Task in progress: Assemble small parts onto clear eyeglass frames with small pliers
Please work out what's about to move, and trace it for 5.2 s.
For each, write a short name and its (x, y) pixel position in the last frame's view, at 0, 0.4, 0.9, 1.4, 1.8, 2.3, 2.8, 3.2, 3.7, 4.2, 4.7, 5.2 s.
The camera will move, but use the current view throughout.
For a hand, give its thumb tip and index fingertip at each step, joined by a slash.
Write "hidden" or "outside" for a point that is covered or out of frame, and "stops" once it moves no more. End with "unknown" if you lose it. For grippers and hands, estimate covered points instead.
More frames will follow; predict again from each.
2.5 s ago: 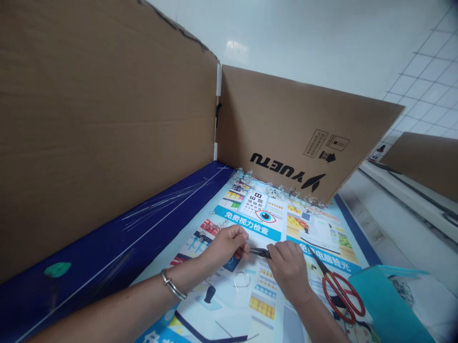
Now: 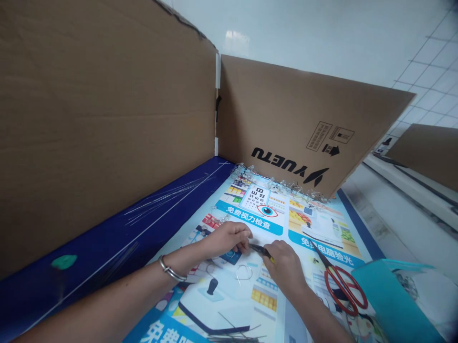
small black pliers with yellow-trimmed handles: (263, 251) (260, 253) (261, 253) (262, 249) (257, 257) (255, 259) (255, 261) (255, 261) (256, 260) (258, 255) (259, 256) (262, 257)
left hand: (252, 233)/(253, 241) (250, 237)/(248, 246) (252, 237)/(250, 245) (255, 239)/(251, 249) (256, 245)/(251, 261) (258, 249)/(254, 265) (255, 249)/(254, 265) (257, 248)/(254, 266) (257, 247)/(254, 262) (255, 244)/(253, 254) (251, 251)/(252, 257) (247, 232)/(249, 239)
right hand: (265, 254)/(265, 255) (265, 256)/(264, 256) (267, 255)/(264, 253) (269, 252)/(265, 244) (267, 257)/(260, 248) (265, 258)/(257, 250) (265, 259)/(258, 252) (265, 258)/(259, 251) (265, 258)/(259, 252) (267, 257)/(265, 260) (264, 261)/(265, 263) (266, 259)/(263, 255)

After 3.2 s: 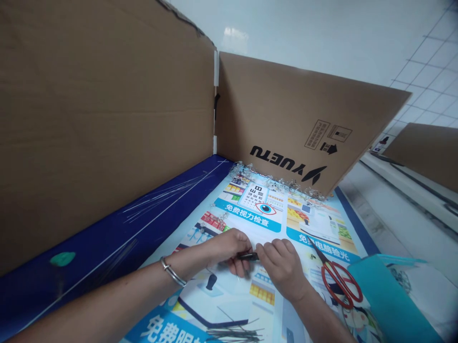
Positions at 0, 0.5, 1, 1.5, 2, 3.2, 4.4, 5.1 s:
small black pliers with yellow-trimmed handles: (253, 256) (254, 256) (257, 250) (258, 252) (260, 253) (263, 249) (267, 255) (268, 243)
thin clear eyeglass frame: (236, 265) (237, 264) (243, 262) (243, 264) (242, 258) (244, 263) (245, 250) (245, 244)
left hand: (255, 244)/(253, 261) (256, 242)/(253, 258) (253, 240)/(252, 250) (249, 247)/(250, 252) (246, 229)/(247, 235) (243, 254)/(241, 258) (248, 240)/(252, 245) (247, 233)/(249, 238)
right hand: (263, 254)/(257, 247) (263, 254)/(257, 248) (265, 252)/(263, 255) (263, 256)/(263, 259) (265, 254)/(261, 251) (266, 252)/(264, 250) (264, 260)/(261, 258) (272, 246)/(268, 242)

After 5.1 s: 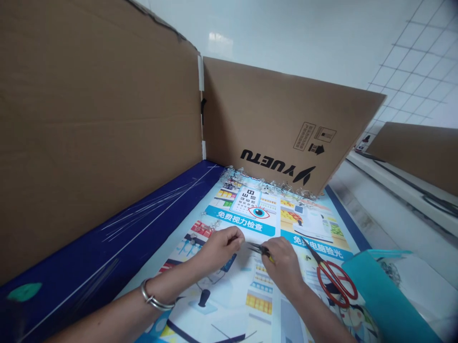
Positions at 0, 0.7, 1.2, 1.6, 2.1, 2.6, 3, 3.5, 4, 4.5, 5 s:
small black pliers with yellow-trimmed handles: (262, 250) (263, 248) (261, 251) (263, 249) (262, 249) (258, 253) (255, 255) (256, 255) (255, 255) (255, 255) (256, 260)
thin clear eyeglass frame: (238, 253) (236, 252) (240, 258) (246, 250) (245, 251) (238, 258) (236, 261) (236, 260) (236, 260) (236, 261) (237, 267)
right hand: (267, 252)/(262, 248) (267, 249)/(266, 245) (270, 251)/(266, 246) (273, 249)/(268, 243) (271, 249)/(267, 243) (267, 252)/(262, 246) (267, 254)/(260, 248) (266, 253)/(260, 247) (266, 254)/(260, 248) (266, 254)/(260, 250) (259, 264)/(264, 267)

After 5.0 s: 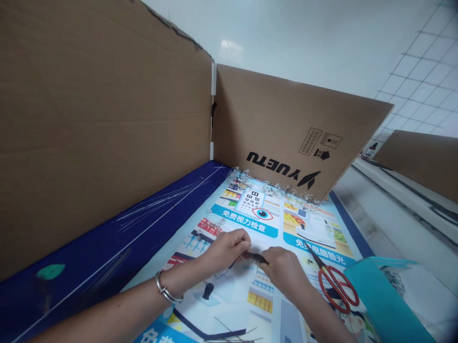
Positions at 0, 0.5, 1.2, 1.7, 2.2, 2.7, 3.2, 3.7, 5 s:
small black pliers with yellow-trimmed handles: (259, 258) (260, 261) (262, 250) (254, 260) (253, 261) (253, 262) (252, 263) (254, 261) (269, 246)
left hand: (248, 243)/(250, 250) (248, 248)/(251, 254) (246, 237)/(245, 246) (253, 246)/(248, 257) (252, 248)/(248, 259) (252, 247)/(248, 261) (253, 248)/(248, 260) (251, 249)/(249, 258) (248, 260)/(247, 265)
right hand: (261, 262)/(266, 265) (262, 266)/(264, 269) (266, 252)/(265, 252) (263, 258)/(257, 254) (262, 259)/(256, 254) (261, 260)/(257, 254) (261, 260)/(258, 259) (261, 262)/(261, 265) (268, 248)/(267, 247)

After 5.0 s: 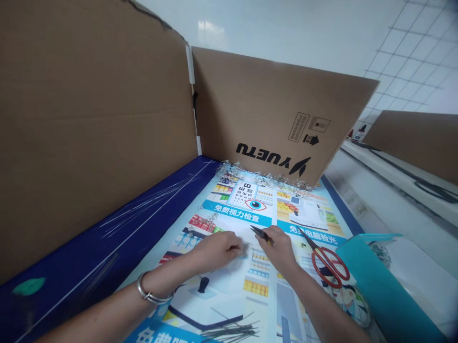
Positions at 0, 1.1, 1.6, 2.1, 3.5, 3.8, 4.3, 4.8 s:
small black pliers with yellow-trimmed handles: (261, 234) (262, 234) (257, 236) (255, 240) (256, 246) (257, 244) (249, 244) (247, 248)
thin clear eyeglass frame: (242, 253) (239, 256) (230, 258) (231, 258) (232, 257) (233, 256) (231, 258) (229, 261)
left hand: (240, 250)/(240, 256) (241, 231)/(244, 231) (238, 227)/(236, 231) (237, 226)/(234, 228) (237, 233)/(241, 239) (239, 230)/(241, 235) (241, 233)/(239, 239) (242, 238)/(240, 247)
right hand: (260, 236)/(259, 236) (263, 237)/(263, 238) (263, 238)/(260, 236) (261, 239)/(258, 235) (257, 250)/(261, 253) (258, 246)/(261, 250) (258, 242)/(254, 241) (256, 245)/(251, 241)

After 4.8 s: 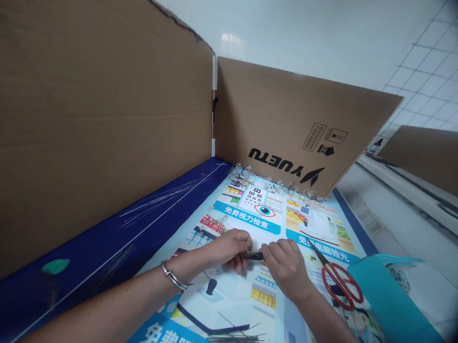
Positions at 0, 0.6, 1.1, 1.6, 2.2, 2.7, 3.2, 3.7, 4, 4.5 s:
small black pliers with yellow-trimmed handles: (258, 255) (256, 258) (257, 258) (259, 255) (260, 257) (260, 253) (263, 251) (276, 246) (267, 249) (266, 253)
left hand: (255, 244)/(252, 253) (255, 245)/(251, 254) (254, 246)/(251, 254) (252, 241)/(251, 248) (249, 255)/(252, 256) (248, 238)/(251, 242) (247, 239)/(249, 244) (254, 245)/(259, 247) (251, 246)/(259, 249) (249, 250)/(259, 250)
right hand: (267, 253)/(262, 248) (266, 255)/(261, 250) (265, 255)/(261, 251) (268, 253)/(266, 256) (267, 262)/(267, 263) (268, 254)/(264, 253) (269, 251)/(264, 248) (271, 245)/(268, 244) (261, 253)/(260, 249) (262, 255)/(261, 255)

